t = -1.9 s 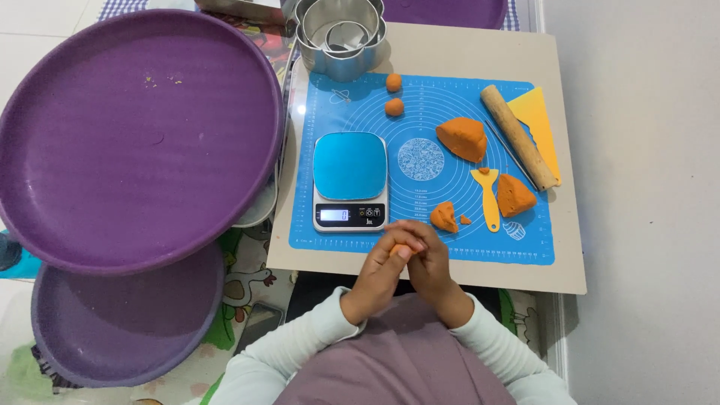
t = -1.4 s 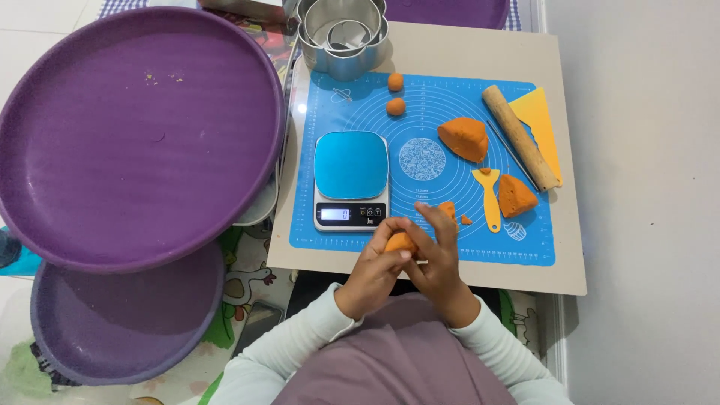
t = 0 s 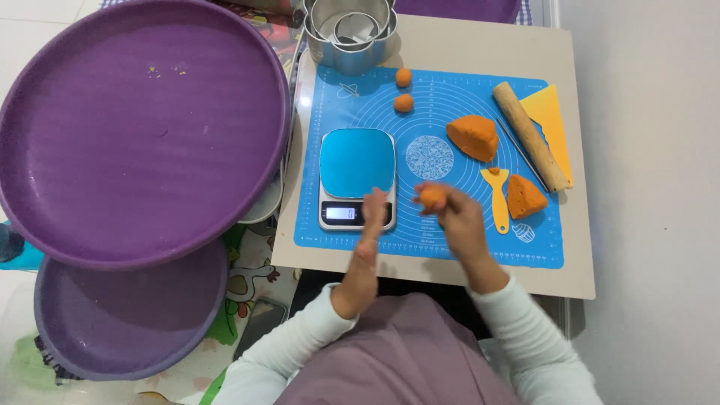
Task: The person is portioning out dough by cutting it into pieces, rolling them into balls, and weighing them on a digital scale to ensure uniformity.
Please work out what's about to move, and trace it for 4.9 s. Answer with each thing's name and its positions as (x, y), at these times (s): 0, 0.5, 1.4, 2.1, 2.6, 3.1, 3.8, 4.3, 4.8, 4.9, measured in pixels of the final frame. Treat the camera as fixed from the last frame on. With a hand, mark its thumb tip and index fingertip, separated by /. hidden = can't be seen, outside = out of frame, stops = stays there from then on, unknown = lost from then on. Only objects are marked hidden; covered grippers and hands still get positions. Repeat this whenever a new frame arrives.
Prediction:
orange dough ball: (432, 198) (435, 76) (430, 78) (423, 81) (427, 76) (425, 74) (436, 68) (425, 80) stops
left hand: (359, 250)/(383, 197) (285, 201)/(289, 172) (292, 189)/(308, 170) (308, 185)/(310, 167) (300, 188)/(303, 170) (309, 182)/(318, 166) (301, 186)/(308, 175) (312, 182)/(314, 171) (312, 187)/(315, 175) (313, 191)/(316, 178)
right hand: (431, 199)/(424, 185) (436, 72)/(432, 60) (431, 84)/(423, 74) (436, 88)/(427, 65) (422, 81)/(432, 67) (436, 80)/(420, 77) (431, 76)/(431, 58) (430, 82)/(424, 71) (446, 72)/(443, 44) (440, 92)/(436, 95)

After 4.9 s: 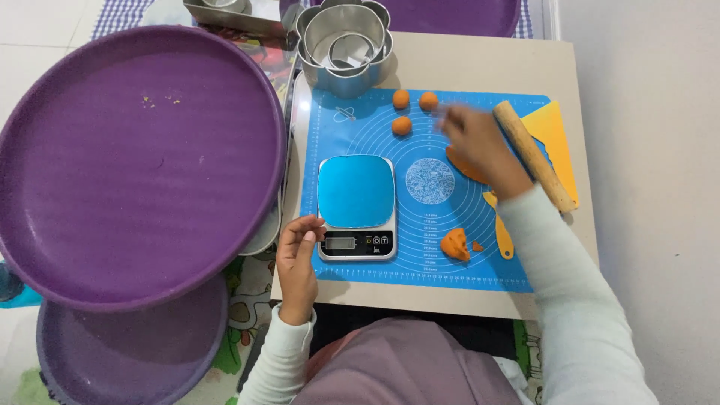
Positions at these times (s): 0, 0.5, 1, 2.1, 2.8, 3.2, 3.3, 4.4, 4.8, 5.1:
orange dough lump: (454, 244) (452, 242) (423, 285) (422, 297) (424, 295) (366, 256) (357, 269) (356, 198) stops
small orange dough scrap: hidden hidden hidden hidden (462, 273) hidden hidden (472, 239) (461, 220) (460, 220)
left hand: (311, 232)/(314, 219) (338, 246)/(345, 233) (448, 289)/(446, 283) (416, 271)/(432, 292) (428, 283)/(433, 297) (361, 240)/(380, 237) (335, 228)/(358, 263) (328, 197)/(326, 184) (320, 202)/(317, 187) (346, 203)/(341, 185)
right hand: (439, 122)/(435, 124) (450, 245)/(449, 229) (436, 283)/(424, 281) (432, 303)/(415, 268) (456, 267)/(450, 275) (480, 241)/(471, 232) (488, 238)/(473, 233) (469, 237)/(466, 218) (465, 236)/(462, 222) (464, 234)/(465, 218)

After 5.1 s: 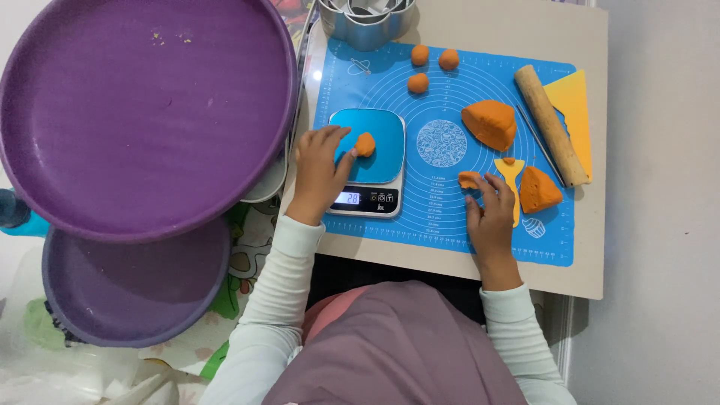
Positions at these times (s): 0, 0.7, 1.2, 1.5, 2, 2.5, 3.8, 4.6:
orange dough lump: (364, 145) (364, 145) (364, 145) (364, 145) (364, 145) (364, 145) (430, 224) (434, 236)
small orange dough scrap: (468, 180) (449, 211) (448, 214) (485, 193) (480, 189) stops
left hand: (354, 149)/(350, 131) (447, 219)/(447, 203) (437, 224)/(432, 216) (376, 167)/(373, 165) (348, 155)/(343, 157) (337, 147)/(334, 146) (433, 226)/(439, 236) (432, 226)/(437, 244)
right hand: (470, 195)/(474, 179) (446, 215)/(447, 203) (446, 210)/(445, 201) (487, 187)/(488, 185) (470, 189)/(484, 180) (472, 184)/(482, 180) (420, 239)/(421, 197) (422, 246)/(416, 217)

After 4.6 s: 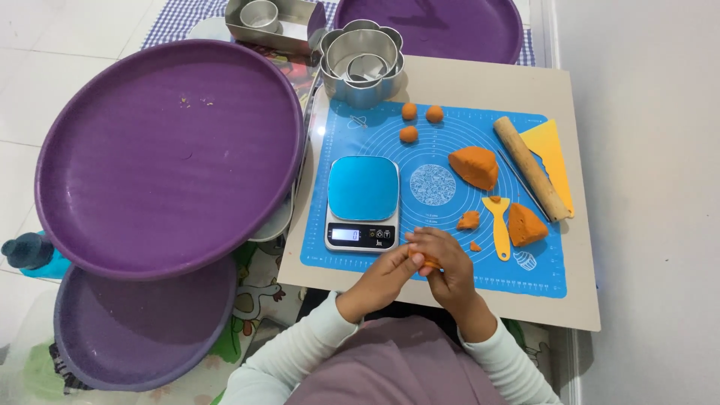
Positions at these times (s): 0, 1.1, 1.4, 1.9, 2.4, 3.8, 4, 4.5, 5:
orange dough lump: (424, 261) (424, 257) (387, 244) (408, 252) (408, 264) (406, 257) (408, 262) (409, 268) (398, 260)
left hand: (423, 252)/(428, 269) (434, 283)/(437, 241) (398, 237)/(401, 232) (419, 260)/(420, 238) (413, 259)/(428, 257) (421, 261)/(423, 244) (409, 253)/(420, 252) (409, 246)/(432, 265) (416, 259)/(421, 240)
right hand: (415, 271)/(409, 246) (425, 250)/(420, 234) (394, 283)/(408, 225) (419, 260)/(407, 226) (423, 271)/(420, 217) (413, 260)/(409, 237) (412, 270)/(408, 245) (397, 267)/(398, 246) (423, 282)/(412, 227)

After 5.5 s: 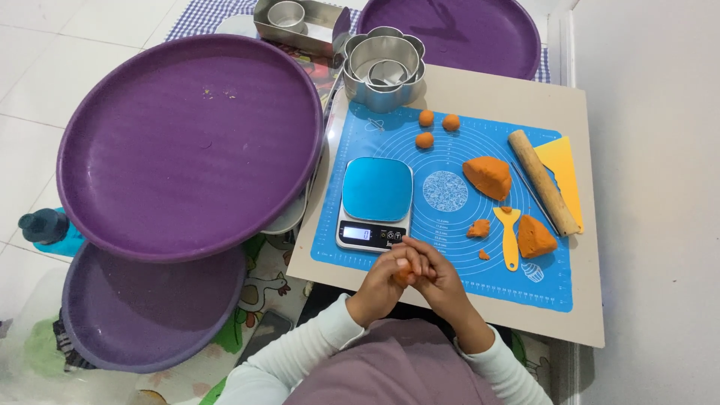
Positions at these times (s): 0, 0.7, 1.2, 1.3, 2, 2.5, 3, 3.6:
orange dough lump: (405, 276) (398, 260) (414, 259) (410, 259) (411, 264) (418, 276) (426, 283) (420, 281)
left hand: (410, 258)/(422, 271) (393, 233)/(410, 222) (402, 251)/(410, 225) (397, 248)/(403, 223) (410, 261)/(418, 238) (413, 266)/(432, 265) (432, 274)/(446, 275) (431, 285)/(444, 279)
right hand: (398, 274)/(400, 232) (402, 281)/(410, 230) (413, 261)/(410, 238) (412, 278)/(410, 233) (429, 283)/(417, 239) (416, 282)/(413, 244) (463, 279)/(432, 240) (422, 283)/(419, 273)

